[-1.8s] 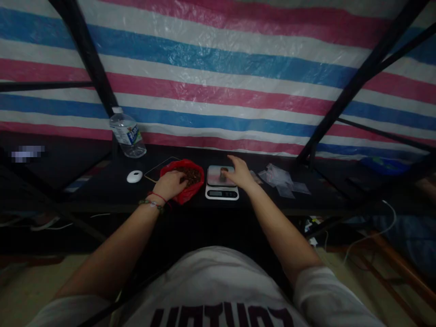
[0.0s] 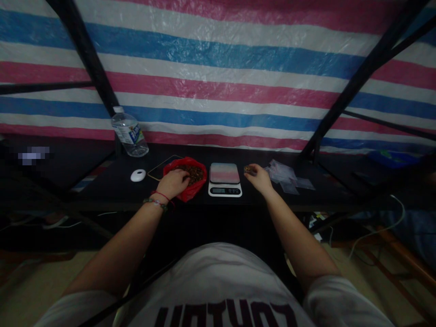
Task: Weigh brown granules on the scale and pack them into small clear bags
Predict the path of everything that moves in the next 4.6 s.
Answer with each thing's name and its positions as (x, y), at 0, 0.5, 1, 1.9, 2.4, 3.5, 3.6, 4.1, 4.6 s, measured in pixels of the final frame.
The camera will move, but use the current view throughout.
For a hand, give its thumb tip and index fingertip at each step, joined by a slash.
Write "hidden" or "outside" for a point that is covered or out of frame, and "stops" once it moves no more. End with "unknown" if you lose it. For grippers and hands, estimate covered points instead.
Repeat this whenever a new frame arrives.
small clear bag of brown granules: (249, 170) (248, 171) (242, 170) (231, 170) (231, 169) (231, 169) (231, 168) (231, 170) (241, 166)
left hand: (190, 179)/(190, 176) (189, 180)/(189, 177) (199, 169)/(203, 166) (228, 172)/(231, 172) (228, 172)/(232, 172) (229, 171)/(232, 169) (229, 170)/(231, 168) (225, 170)/(227, 170) (217, 173)/(222, 170)
right hand: (246, 174)/(248, 167) (244, 175)/(247, 167) (239, 175)/(242, 167) (232, 174)/(229, 166) (233, 173)/(230, 166) (234, 174)/(230, 166) (234, 173)/(230, 166) (235, 172)/(233, 165) (237, 169)/(241, 161)

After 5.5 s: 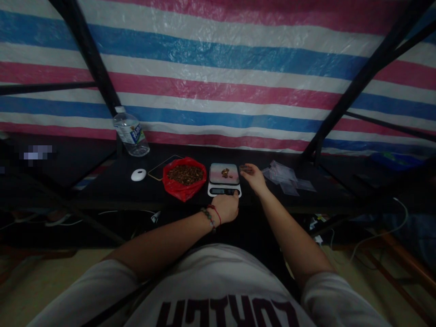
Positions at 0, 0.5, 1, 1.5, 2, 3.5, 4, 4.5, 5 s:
left hand: (238, 208)/(237, 192) (235, 207)/(238, 192) (237, 208)/(238, 191) (235, 207)/(238, 191) (232, 176)/(231, 174) (240, 169)/(241, 168) (235, 160)/(242, 158) (236, 174)/(238, 171) (230, 170)/(231, 169)

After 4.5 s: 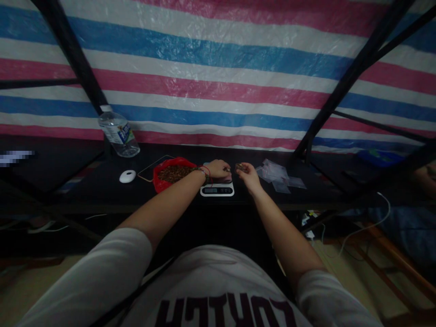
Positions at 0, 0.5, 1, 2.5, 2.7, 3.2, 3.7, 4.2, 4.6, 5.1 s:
small portion of brown granules: (217, 173) (217, 173) (217, 173) (217, 173) (217, 173) (218, 172) (211, 178) (209, 177) (211, 174) (211, 173)
left hand: (229, 174)/(230, 171) (222, 170)/(224, 169) (229, 206)/(230, 191) (227, 209)/(230, 191) (230, 192)/(228, 188) (221, 179)/(224, 177) (215, 184)/(218, 183) (214, 181)/(217, 181) (213, 177)/(217, 179) (214, 177)/(216, 179)

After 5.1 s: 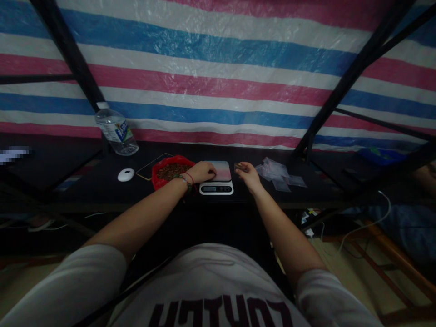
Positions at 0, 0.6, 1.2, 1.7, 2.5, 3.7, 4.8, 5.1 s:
small clear bag of brown granules: (240, 167) (233, 168) (225, 171) (228, 170) (240, 168) (223, 167) (223, 168) (230, 167)
small portion of brown granules: (211, 172) (208, 159) hidden hidden hidden hidden hidden hidden
left hand: (214, 175)/(216, 177) (216, 163)/(216, 162) (197, 163)/(198, 163) (186, 187)/(187, 188) (178, 171)/(180, 169) (215, 172)/(216, 167) stops
right hand: (235, 170)/(240, 164) (229, 173)/(231, 164) (222, 176)/(224, 166) (224, 175)/(227, 166) (236, 169)/(240, 163) (224, 171)/(223, 163) (224, 171)/(223, 164) (229, 168)/(230, 161)

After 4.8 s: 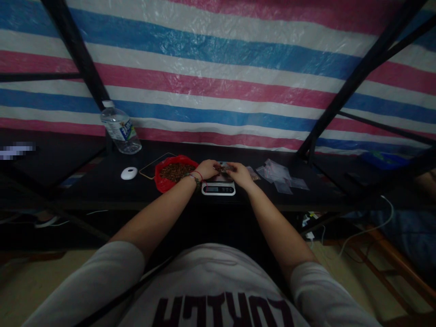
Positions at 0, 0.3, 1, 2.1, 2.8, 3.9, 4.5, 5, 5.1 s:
small clear bag of brown granules: (225, 169) (233, 167) (243, 169) (243, 170) (241, 171) (241, 171) (241, 171) (239, 171) (238, 170)
left hand: (218, 173)/(221, 169) (218, 172)/(221, 169) (219, 165)/(225, 165) (196, 183)/(198, 183) (219, 197)/(222, 192) (235, 204)/(232, 192) (235, 203)/(230, 192) (235, 207)/(233, 190) (236, 208)/(233, 191)
right hand: (227, 171)/(226, 164) (232, 168)/(233, 162) (239, 171)/(242, 166) (240, 173)/(243, 167) (238, 173)/(241, 168) (238, 173)/(241, 168) (238, 173)/(241, 169) (236, 174)/(239, 166) (235, 174)/(237, 165)

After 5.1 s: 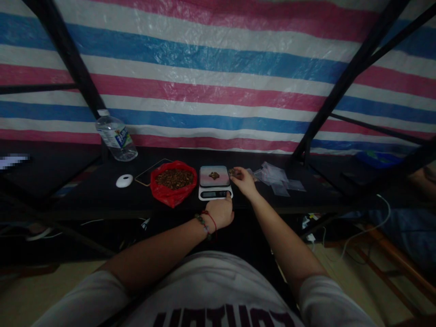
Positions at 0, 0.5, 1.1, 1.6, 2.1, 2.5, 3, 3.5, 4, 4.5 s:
small clear bag of brown granules: (234, 174) (224, 171) (222, 172) (228, 171) (224, 171) (225, 172) (230, 172) (233, 172) stops
left hand: (233, 212)/(230, 195) (216, 176)/(216, 174) (217, 179)/(216, 177) (224, 199)/(227, 193) (219, 175)/(226, 170) (220, 177)/(224, 173) (220, 176)/(221, 175) (218, 179)/(220, 181) (231, 213)/(230, 195) (231, 218)/(229, 195)
right hand: (232, 178)/(234, 169) (225, 175)/(224, 168) (225, 176)/(221, 169) (226, 175)/(227, 167) (225, 176)/(224, 166) (227, 178)/(226, 169) (231, 176)/(230, 169) (233, 174)/(234, 168) stops

